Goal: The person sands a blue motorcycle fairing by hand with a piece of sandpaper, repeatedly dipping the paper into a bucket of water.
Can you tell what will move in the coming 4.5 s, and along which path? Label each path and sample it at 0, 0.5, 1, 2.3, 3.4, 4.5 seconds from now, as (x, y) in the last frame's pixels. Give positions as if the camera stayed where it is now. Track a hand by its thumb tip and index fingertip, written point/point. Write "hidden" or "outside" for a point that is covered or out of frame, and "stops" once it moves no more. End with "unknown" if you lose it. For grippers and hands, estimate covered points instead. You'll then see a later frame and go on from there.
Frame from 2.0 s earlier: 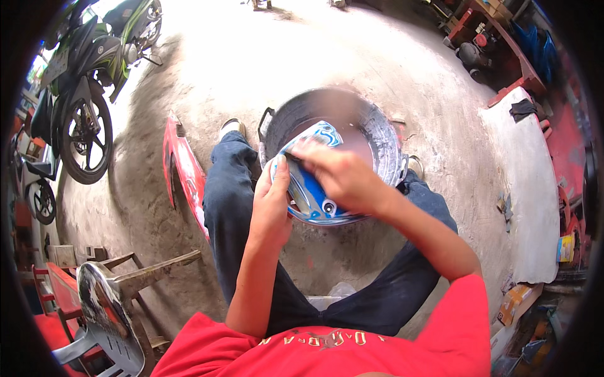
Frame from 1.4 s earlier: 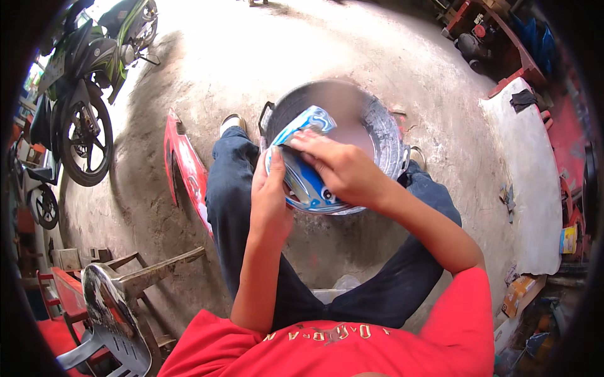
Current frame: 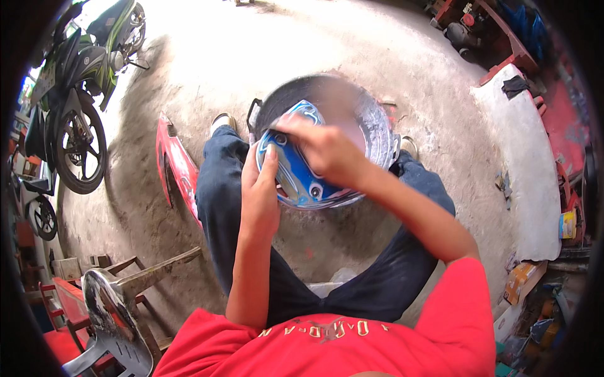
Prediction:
blue motorcycle fairing: (295, 166) (276, 155) (265, 157) (268, 159) (276, 150) (273, 152)
piece of sandpaper: (276, 128) (348, 143) (319, 171) (324, 169) (307, 114) (305, 121)
left hand: (274, 149)/(281, 139) (245, 142)/(252, 131) (233, 151)/(237, 141) (236, 154)/(242, 142) (245, 154)/(247, 139) (247, 151)/(248, 139)
right hand: (303, 128)/(292, 117) (346, 139)/(350, 142) (319, 169)/(319, 168) (325, 170)/(326, 171) (316, 147)/(302, 129) (317, 152)/(303, 133)

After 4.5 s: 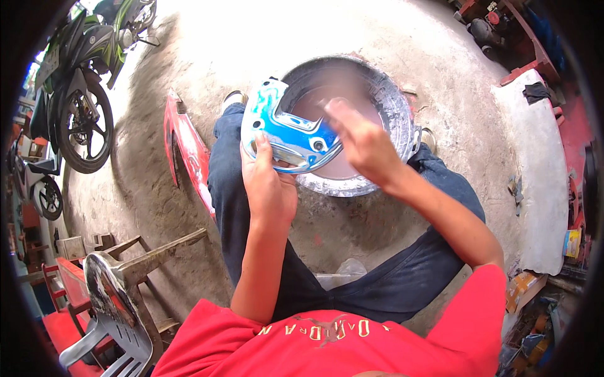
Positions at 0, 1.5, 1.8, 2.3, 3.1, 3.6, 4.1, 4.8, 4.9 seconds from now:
blue motorcycle fairing: (288, 137) (321, 169) (324, 166) (321, 165) (331, 154) (328, 137) (317, 135) (312, 137) (324, 135)
piece of sandpaper: (326, 106) (289, 119) (309, 98) (302, 117) (321, 104) (331, 93) (317, 106) (316, 105) (339, 84)
left hand: (259, 135)/(261, 121) (305, 138)/(309, 128) (314, 145)/(317, 137) (318, 150)/(312, 133) (322, 153)/(319, 138) (319, 153)/(317, 138) (312, 151)/(313, 127) stops
right hand: (336, 141)/(323, 118) (324, 132)/(311, 107) (326, 128)/(313, 106) (328, 131)/(313, 110) (346, 120)/(329, 104) (350, 118)/(332, 102) (343, 126)/(325, 107) (336, 129)/(314, 110) (351, 112)/(335, 96)

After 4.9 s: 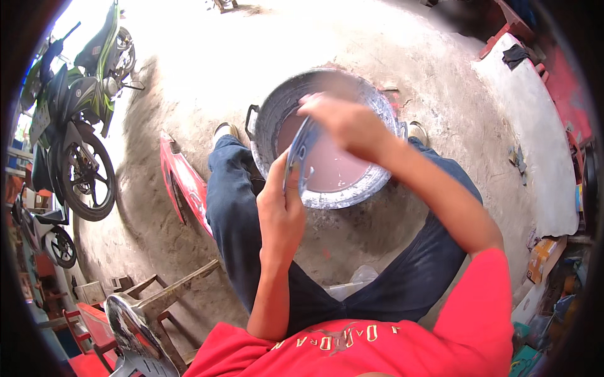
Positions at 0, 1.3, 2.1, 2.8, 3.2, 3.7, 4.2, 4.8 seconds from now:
blue motorcycle fairing: (299, 156) (241, 169) (258, 160) stops
piece of sandpaper: (307, 102) (318, 148) (283, 149) (293, 126) (282, 159) (302, 124) (294, 136) (292, 139)
left hand: (292, 171)/(288, 149) (221, 172)/(226, 156) (231, 169)/(247, 146) (232, 170)/(247, 149) (236, 169)/(251, 150) stops
right hand: (323, 127)/(305, 115) (316, 140)/(317, 140) (307, 161)/(291, 145) (309, 148)/(290, 135) (312, 160)/(292, 147) (318, 139)/(306, 127) (310, 157)/(294, 143) (312, 156)/(292, 145)

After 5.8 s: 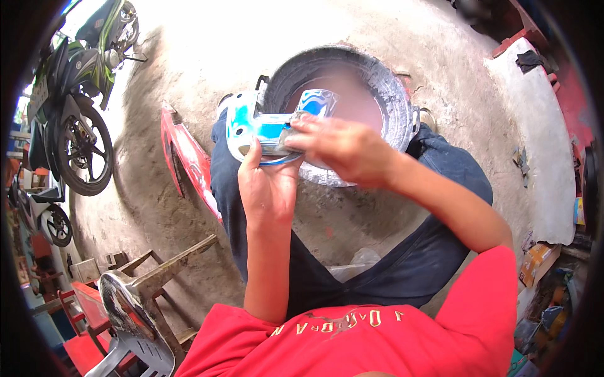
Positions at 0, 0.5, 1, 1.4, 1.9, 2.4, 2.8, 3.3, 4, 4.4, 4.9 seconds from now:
blue motorcycle fairing: (271, 130) (285, 129) (279, 130) (292, 124) (286, 126) (298, 125) (277, 127) (281, 133) (295, 125) (276, 122) (275, 122)
piece of sandpaper: (292, 135) (362, 118) (340, 142) (350, 72) (306, 116) (319, 91) (298, 122) (298, 115) (315, 87) (298, 123) (298, 122)
left hand: (253, 135)/(267, 118) (264, 133)/(277, 117) (264, 135)/(271, 121) (264, 125)/(280, 113) (269, 127)/(284, 115) (263, 126)/(280, 116) (264, 125)/(288, 119) (254, 126)/(279, 118) (286, 129)/(288, 115) (269, 130)/(273, 114) (270, 131)/(280, 115)
right hand: (316, 144)/(299, 132) (360, 107)/(362, 113) (338, 138)/(339, 139) (347, 77)/(349, 82) (329, 130)/(318, 111) (328, 126)/(309, 105) (318, 136)/(300, 116) (320, 126)/(302, 111) (330, 113)/(314, 97) (324, 128)/(302, 113) (318, 138)/(300, 127)

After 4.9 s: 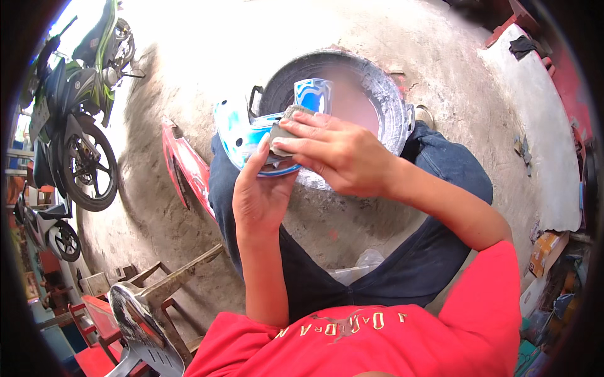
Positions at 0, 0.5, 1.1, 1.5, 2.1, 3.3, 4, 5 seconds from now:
blue motorcycle fairing: (264, 134) (295, 140) (309, 150) (312, 151) (310, 168) (312, 153) (309, 149) (272, 139)
piece of sandpaper: (285, 133) (318, 95) (274, 111) (285, 101) (274, 126) (293, 101) (330, 72) (318, 55)
left hand: (259, 144)/(269, 127) (277, 137)/(285, 127) (299, 150)/(303, 135) (301, 150)/(305, 135) (307, 158)/(309, 146) (300, 161)/(298, 139) (300, 151)/(300, 132) (254, 145)/(259, 127)
right hand: (306, 147)/(287, 137) (329, 84)/(317, 92) (307, 123)/(279, 107) (319, 113)/(292, 97) (317, 125)/(289, 111) (319, 121)/(298, 101) (340, 74)/(334, 82) (334, 125)/(332, 115)

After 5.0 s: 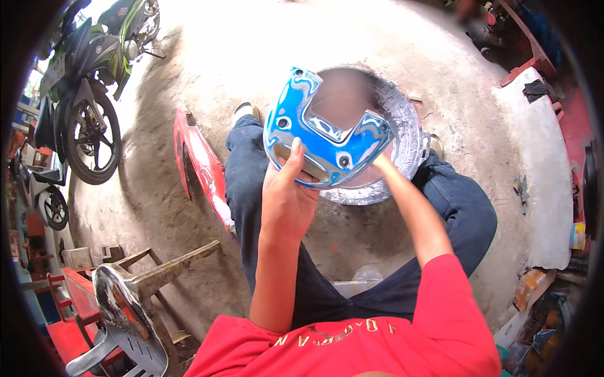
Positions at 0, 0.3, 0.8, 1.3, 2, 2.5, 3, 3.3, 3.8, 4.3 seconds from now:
blue motorcycle fairing: (315, 144) (321, 149) (321, 174) (335, 168) (327, 168) (331, 166) (336, 165) (347, 170) (304, 150) (291, 143)
piece of sandpaper: (362, 71) (359, 66) (302, 137) (332, 108) (317, 128) (316, 127) (326, 124) (344, 103) (328, 139) (336, 118)
left hand: (299, 146)/(302, 129) (297, 141)/(308, 129) (293, 140)/(313, 140) (310, 146)/(321, 142) (304, 144)/(313, 138) (310, 141)/(323, 137) (297, 136)/(325, 139) (307, 138)/(334, 150) (267, 146)/(292, 135) (254, 151)/(270, 136)
right hand: (354, 141)/(353, 131) (371, 78)/(365, 77) (329, 144)/(312, 122) (344, 132)/(332, 118) (342, 144)/(324, 123) (345, 144)/(328, 127) (344, 148)/(327, 128) (360, 126)/(343, 111) (336, 174)/(322, 154) (352, 147)/(335, 129)

